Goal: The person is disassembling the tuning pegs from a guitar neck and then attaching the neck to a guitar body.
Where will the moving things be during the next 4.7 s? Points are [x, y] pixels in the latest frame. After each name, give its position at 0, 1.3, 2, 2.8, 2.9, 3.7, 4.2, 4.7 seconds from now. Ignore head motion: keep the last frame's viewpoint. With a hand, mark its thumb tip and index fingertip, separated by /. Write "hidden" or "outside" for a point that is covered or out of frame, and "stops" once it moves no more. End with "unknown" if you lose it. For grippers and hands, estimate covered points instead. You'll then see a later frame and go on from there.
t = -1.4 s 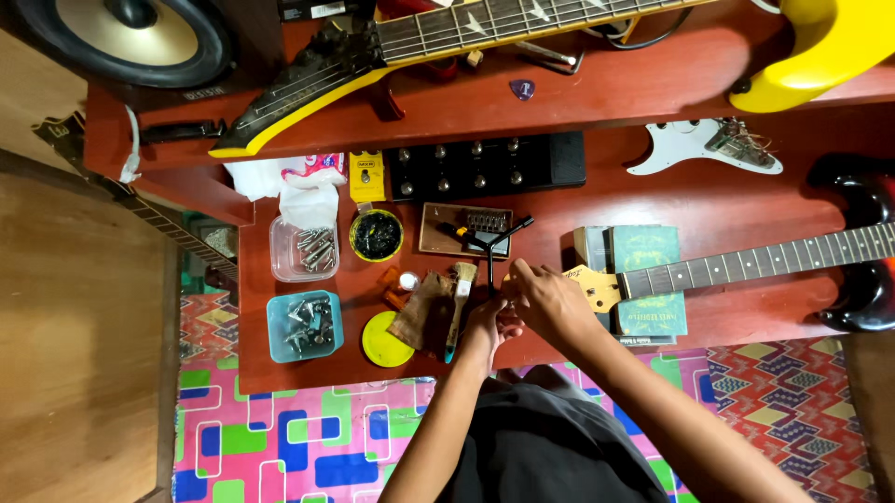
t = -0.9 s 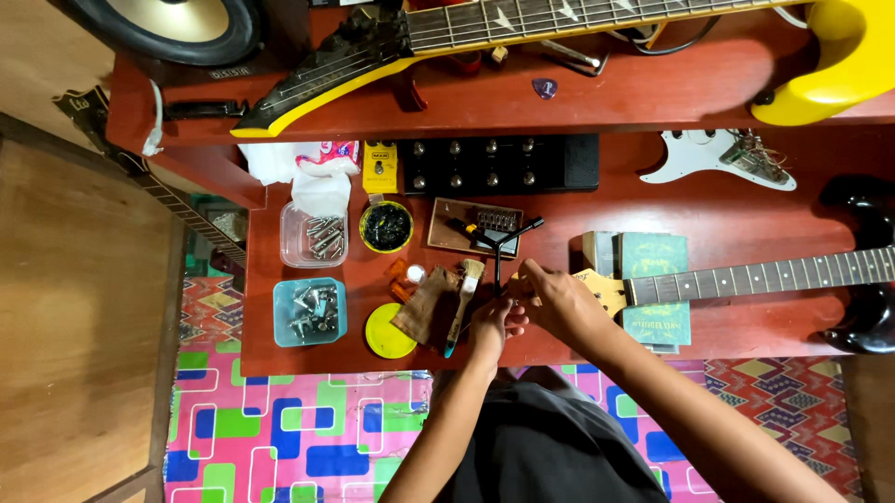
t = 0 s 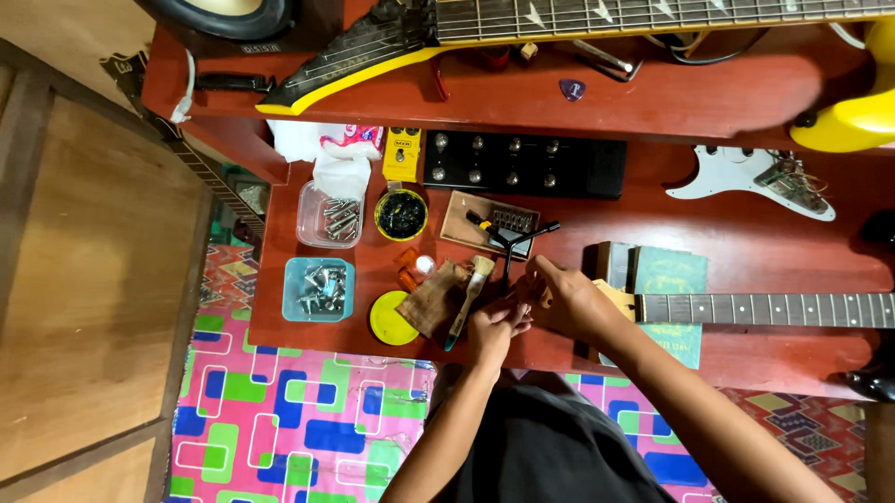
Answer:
small metal tuning peg part: hidden [564, 319] [595, 306] [640, 300] [642, 309] [649, 321] [602, 337] [368, 334]
left hand: [527, 305]/[525, 303] [565, 327]/[561, 320] [598, 309]/[599, 306] [644, 304]/[648, 292] [647, 312]/[647, 299] [641, 319]/[655, 309] [599, 337]/[614, 325] [359, 333]/[366, 326]
right hand: [531, 315]/[529, 284] [571, 318]/[600, 315] [596, 291]/[614, 301] [638, 302]/[680, 323] [643, 310]/[682, 336] [649, 343]/[681, 330] [597, 350]/[594, 316] [382, 331]/[373, 331]

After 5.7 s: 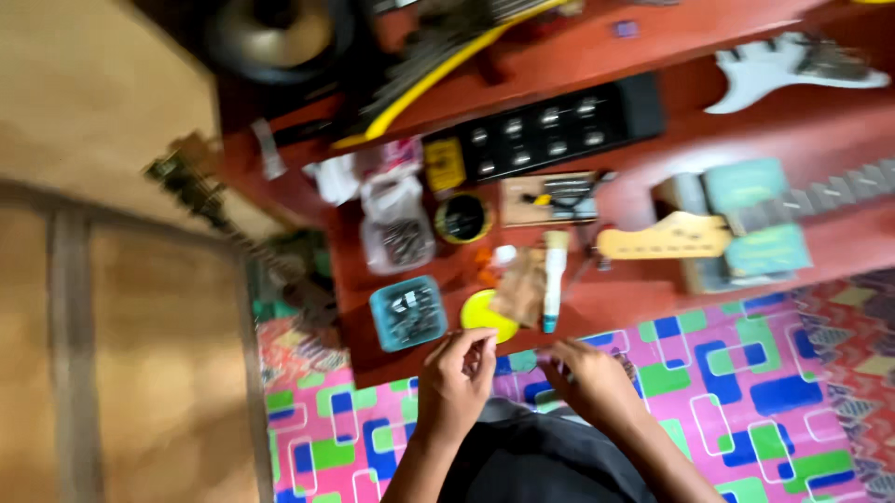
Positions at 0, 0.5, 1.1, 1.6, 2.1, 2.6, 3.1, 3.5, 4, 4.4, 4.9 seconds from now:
black and sunburst electric guitar with maple neck: [856, 186] [856, 186] [872, 179] outside outside [875, 197] [858, 197] [850, 202] [875, 195] outside outside
red-handled screwdriver: [597, 248] [597, 248] [597, 248] [597, 248] [597, 248] [597, 248] [597, 248] [597, 248] [597, 248] [597, 248] [603, 228]
left hand: [493, 340]/[498, 333] outside [842, 208]/[882, 157] outside outside [892, 217]/[839, 199] [845, 222]/[803, 202] [823, 231]/[789, 200] [807, 218]/[757, 189] [546, 307]/[537, 297] [545, 287]/[522, 277]
right hand: [541, 364]/[540, 358] outside outside outside outside outside outside/[886, 99] outside/[877, 115] outside [806, 203]/[807, 174] [619, 226]/[599, 219]

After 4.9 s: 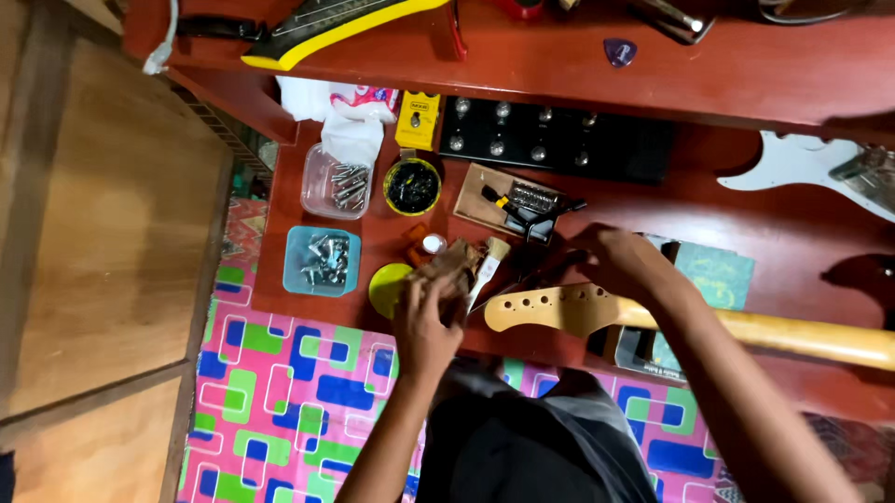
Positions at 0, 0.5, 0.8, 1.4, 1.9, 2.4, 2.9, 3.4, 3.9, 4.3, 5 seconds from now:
red-handled screwdriver: [557, 263] [636, 247] [894, 345] outside outside outside outside outside outside outside outside
left hand: [467, 299]/[448, 280] [477, 323]/[479, 296] [516, 346]/[529, 343] outside outside outside outside outside outside outside outside
right hand: [574, 268]/[561, 251] [628, 257]/[619, 241] outside outside outside outside outside outside outside outside outside

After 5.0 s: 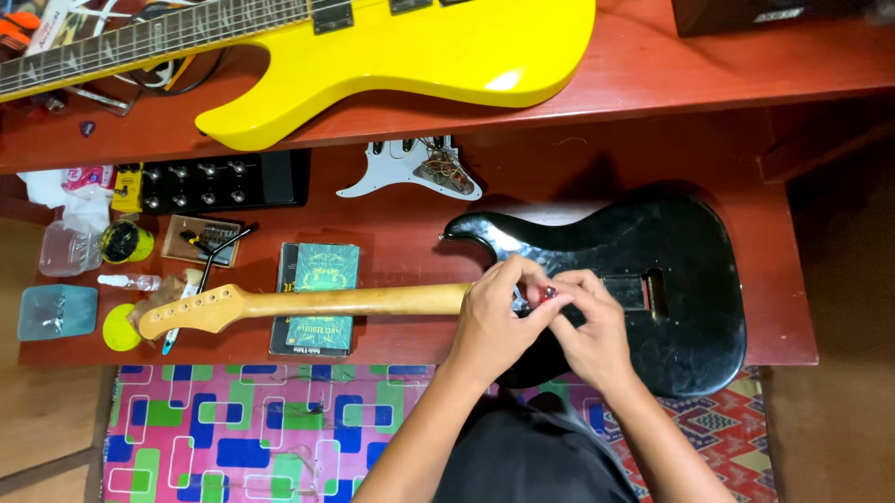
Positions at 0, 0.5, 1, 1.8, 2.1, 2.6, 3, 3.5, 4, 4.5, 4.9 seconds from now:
red-handled screwdriver: [543, 293] [547, 291] [535, 282] [551, 260] [549, 254] [556, 256] [558, 266] [563, 260] [562, 258] [558, 258] [555, 261]
left hand: [563, 300]/[546, 287] [565, 304]/[564, 270] [538, 291]/[537, 278] [555, 264]/[559, 245] [566, 262]/[563, 240] [571, 255]/[566, 245] [538, 262]/[545, 253] [532, 308]/[533, 297] [535, 307]/[534, 297] stops
right hand: [542, 306]/[539, 285] [548, 300]/[544, 286] [537, 297]/[550, 268] [556, 285]/[558, 245] [546, 268]/[544, 261] [557, 275]/[550, 245] [560, 275]/[553, 234] [553, 264]/[543, 241] [559, 266]/[555, 221] [557, 264]/[540, 244] [547, 272]/[546, 237]

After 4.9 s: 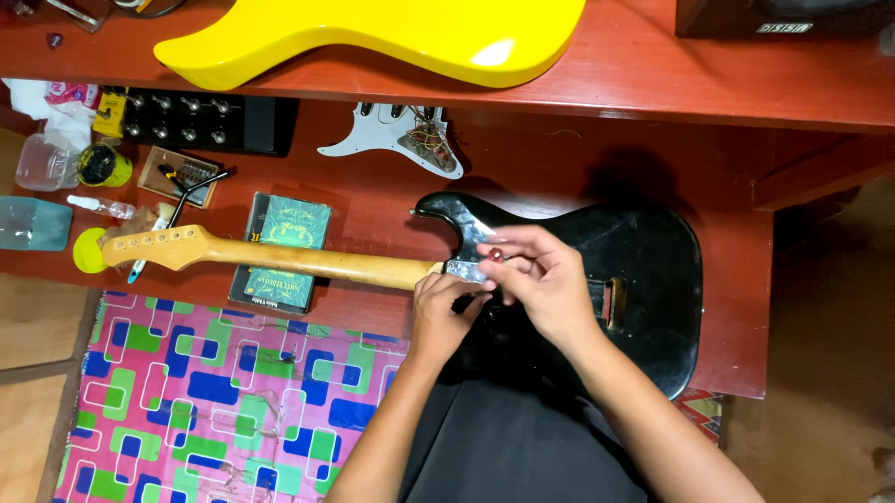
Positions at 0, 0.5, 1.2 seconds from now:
right hand: [482, 267]/[490, 231] [481, 274]/[486, 222] [479, 265]/[481, 254]

